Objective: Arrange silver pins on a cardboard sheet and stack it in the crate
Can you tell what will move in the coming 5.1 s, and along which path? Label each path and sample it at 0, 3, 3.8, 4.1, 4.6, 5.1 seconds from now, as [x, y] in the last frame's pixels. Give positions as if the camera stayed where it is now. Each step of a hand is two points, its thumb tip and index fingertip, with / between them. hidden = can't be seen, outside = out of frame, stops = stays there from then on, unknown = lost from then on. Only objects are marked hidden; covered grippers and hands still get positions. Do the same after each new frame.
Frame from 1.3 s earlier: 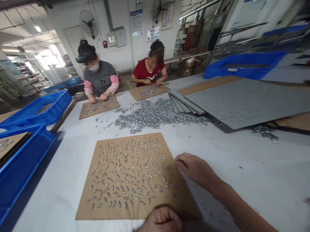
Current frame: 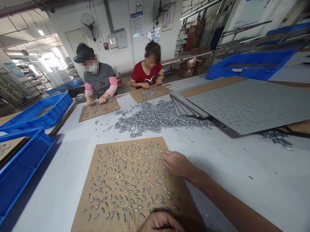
handful of silver pins: hidden hidden hidden [169, 228] [167, 227] outside
right hand: [165, 159]/[165, 163] [164, 163]/[166, 169] [170, 171]/[170, 176] [170, 172]/[172, 178] [171, 180]/[173, 186] [171, 190]/[171, 195]

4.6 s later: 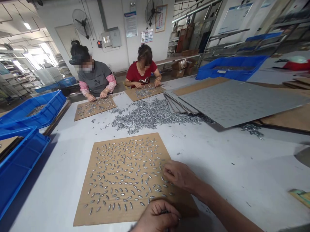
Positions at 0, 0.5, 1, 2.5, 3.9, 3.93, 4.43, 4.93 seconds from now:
handful of silver pins: [165, 212] [168, 219] [170, 223] [169, 220] outside outside outside outside
left hand: [182, 221]/[176, 217] [188, 230]/[184, 229] outside outside outside outside outside outside
right hand: [167, 172]/[169, 177] [167, 180]/[168, 186] [159, 179]/[160, 186] [159, 174]/[159, 180] [164, 191]/[162, 196] [163, 191]/[161, 196] [162, 195]/[160, 202] [184, 194]/[179, 195]

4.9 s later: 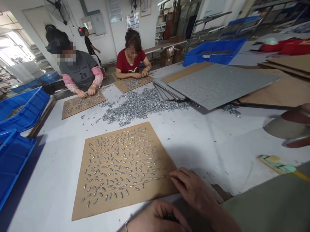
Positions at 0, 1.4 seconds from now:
handful of silver pins: [170, 218] [167, 210]
left hand: outside [184, 225]/[184, 223]
right hand: [174, 175]/[170, 176] [163, 165]/[163, 170]

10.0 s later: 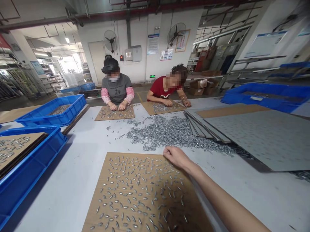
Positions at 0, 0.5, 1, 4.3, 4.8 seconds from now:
handful of silver pins: hidden outside outside hidden [134, 227]

